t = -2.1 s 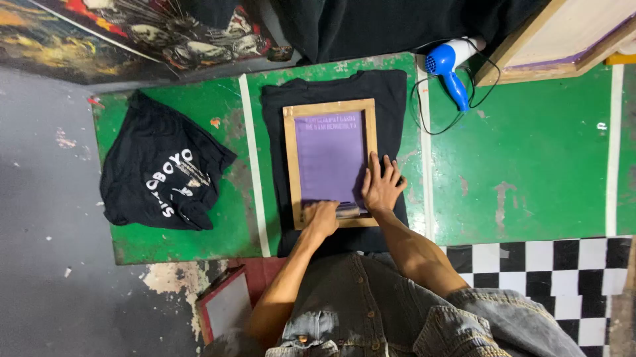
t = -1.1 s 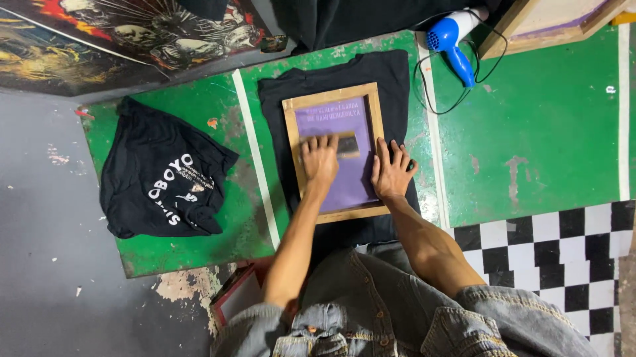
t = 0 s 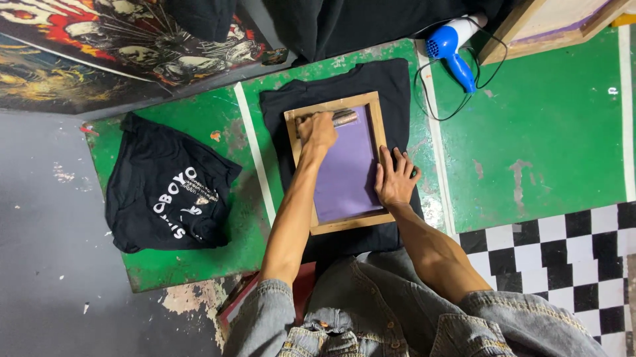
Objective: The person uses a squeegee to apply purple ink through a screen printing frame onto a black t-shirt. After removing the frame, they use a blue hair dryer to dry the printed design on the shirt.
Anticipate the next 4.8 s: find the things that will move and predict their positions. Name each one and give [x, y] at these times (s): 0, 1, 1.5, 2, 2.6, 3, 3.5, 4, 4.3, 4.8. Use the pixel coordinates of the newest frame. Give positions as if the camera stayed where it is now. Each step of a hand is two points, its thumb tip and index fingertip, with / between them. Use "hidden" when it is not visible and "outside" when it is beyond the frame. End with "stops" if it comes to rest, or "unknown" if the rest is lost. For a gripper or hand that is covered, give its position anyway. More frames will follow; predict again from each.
squeegee with yellow blade: [329, 121] [344, 197] [330, 119] [345, 204] [328, 138] [329, 134] [343, 205] [334, 169] [329, 132] [334, 131]
left hand: [328, 128]/[332, 116] [347, 204]/[349, 197] [330, 128]/[335, 108] [348, 217]/[347, 193] [333, 149]/[335, 129] [330, 146]/[330, 122] [345, 216]/[345, 191] [340, 179]/[342, 158] [332, 144]/[331, 122] [337, 143]/[340, 117]

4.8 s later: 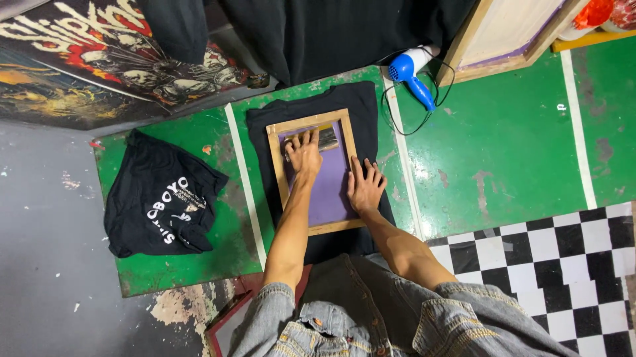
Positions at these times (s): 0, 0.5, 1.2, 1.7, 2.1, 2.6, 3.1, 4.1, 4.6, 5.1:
squeegee with yellow blade: [311, 142] [310, 159] [316, 203] [309, 140] [306, 151] stops
left hand: [314, 153]/[316, 129] [314, 173]/[315, 147] [321, 212]/[327, 199] [312, 149]/[313, 129] [307, 182]/[307, 143] [321, 231]/[310, 215] [317, 231]/[316, 218] [313, 235]/[311, 221] [310, 236]/[308, 222] [307, 238]/[308, 225]
right hand: [350, 172]/[353, 156] [349, 170]/[352, 153] [348, 170]/[352, 153] [351, 171]/[357, 154] [348, 172]/[354, 154] [345, 176]/[352, 157] [363, 224]/[360, 212] [367, 224]/[363, 210] [365, 227]/[360, 214] [365, 229]/[360, 217]

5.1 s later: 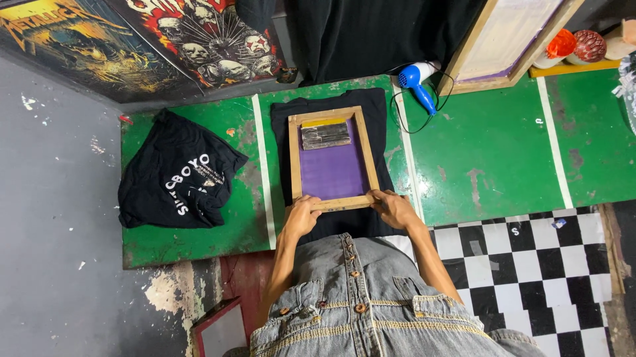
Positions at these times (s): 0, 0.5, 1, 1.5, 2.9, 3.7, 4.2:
squeegee with yellow blade: [325, 134] [325, 134] [325, 134] [327, 129] [328, 154] [333, 178] [334, 185]
left hand: [320, 212]/[321, 201] [323, 219]/[324, 208] [334, 202]/[330, 196] [323, 156]/[330, 129] [332, 170]/[329, 167] [336, 195]/[334, 181] [341, 202]/[338, 198]
right hand: [373, 205]/[369, 196] [371, 212]/[369, 203] [358, 209]/[366, 185] [369, 169]/[370, 155] [369, 175]/[370, 158] stops

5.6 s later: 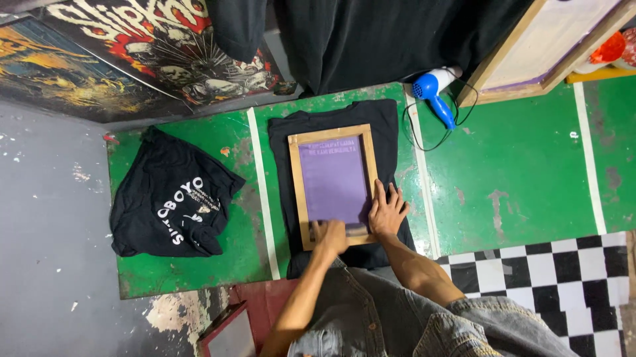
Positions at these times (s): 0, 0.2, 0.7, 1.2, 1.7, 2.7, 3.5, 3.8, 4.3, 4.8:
squeegee with yellow blade: [340, 231] [334, 196] [330, 165] [338, 240] [333, 199] [338, 225] [334, 195] [324, 147] [324, 156] [323, 164]
left hand: [348, 239]/[342, 229] [342, 206]/[337, 198] [333, 171]/[331, 155] [340, 247]/[338, 229] [341, 208]/[336, 200] [342, 228]/[340, 214] [331, 203]/[330, 201] [325, 156]/[327, 148] [328, 199]/[330, 165] [333, 249]/[327, 233]

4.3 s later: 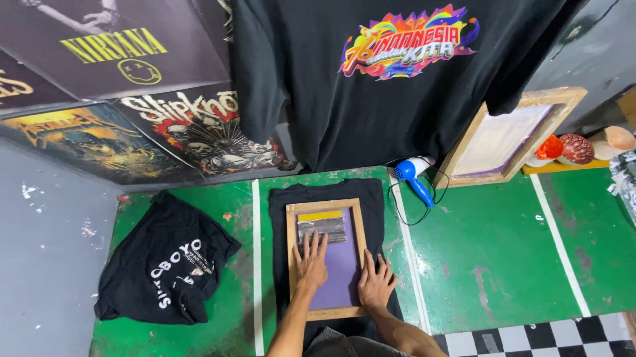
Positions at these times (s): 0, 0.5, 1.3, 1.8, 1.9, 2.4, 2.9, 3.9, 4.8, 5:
left hand: [322, 268]/[326, 235] [325, 319]/[319, 303] [306, 322]/[317, 315] [301, 321]/[314, 310] [302, 320]/[315, 308] [303, 323]/[313, 310] [301, 322]/[313, 311] [312, 327]/[316, 316] [317, 254]/[327, 226] [323, 254]/[333, 226]
right hand: [365, 269]/[368, 250] [364, 271]/[366, 253] [364, 321]/[364, 310] [367, 324]/[364, 314] [366, 325]/[365, 314] [362, 323]/[362, 307] [362, 317]/[362, 296] [362, 300]/[372, 290] [372, 288]/[375, 281] [371, 288]/[373, 281]

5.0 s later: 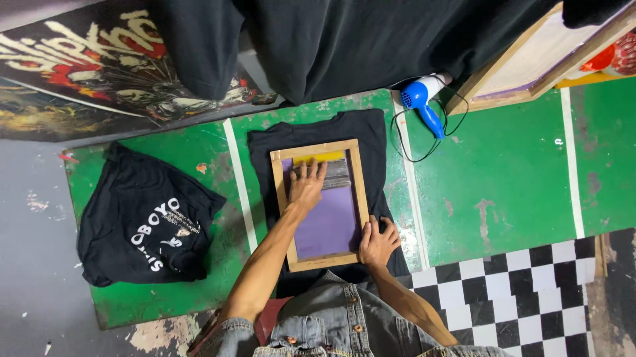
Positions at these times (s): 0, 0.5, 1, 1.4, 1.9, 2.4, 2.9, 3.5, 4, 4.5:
squeegee with yellow blade: [321, 172] [328, 167] [330, 204] [330, 250] [328, 211] [319, 172] [330, 242] [324, 218] [317, 175] [327, 261]
left hand: [316, 194]/[325, 163] [328, 183]/[328, 157] [333, 210]/[332, 200] [342, 255]/[337, 243] [326, 218]/[321, 214] [324, 181]/[318, 168] [334, 245]/[332, 230] [328, 224]/[321, 218] [322, 182]/[320, 163] [333, 267]/[330, 249]

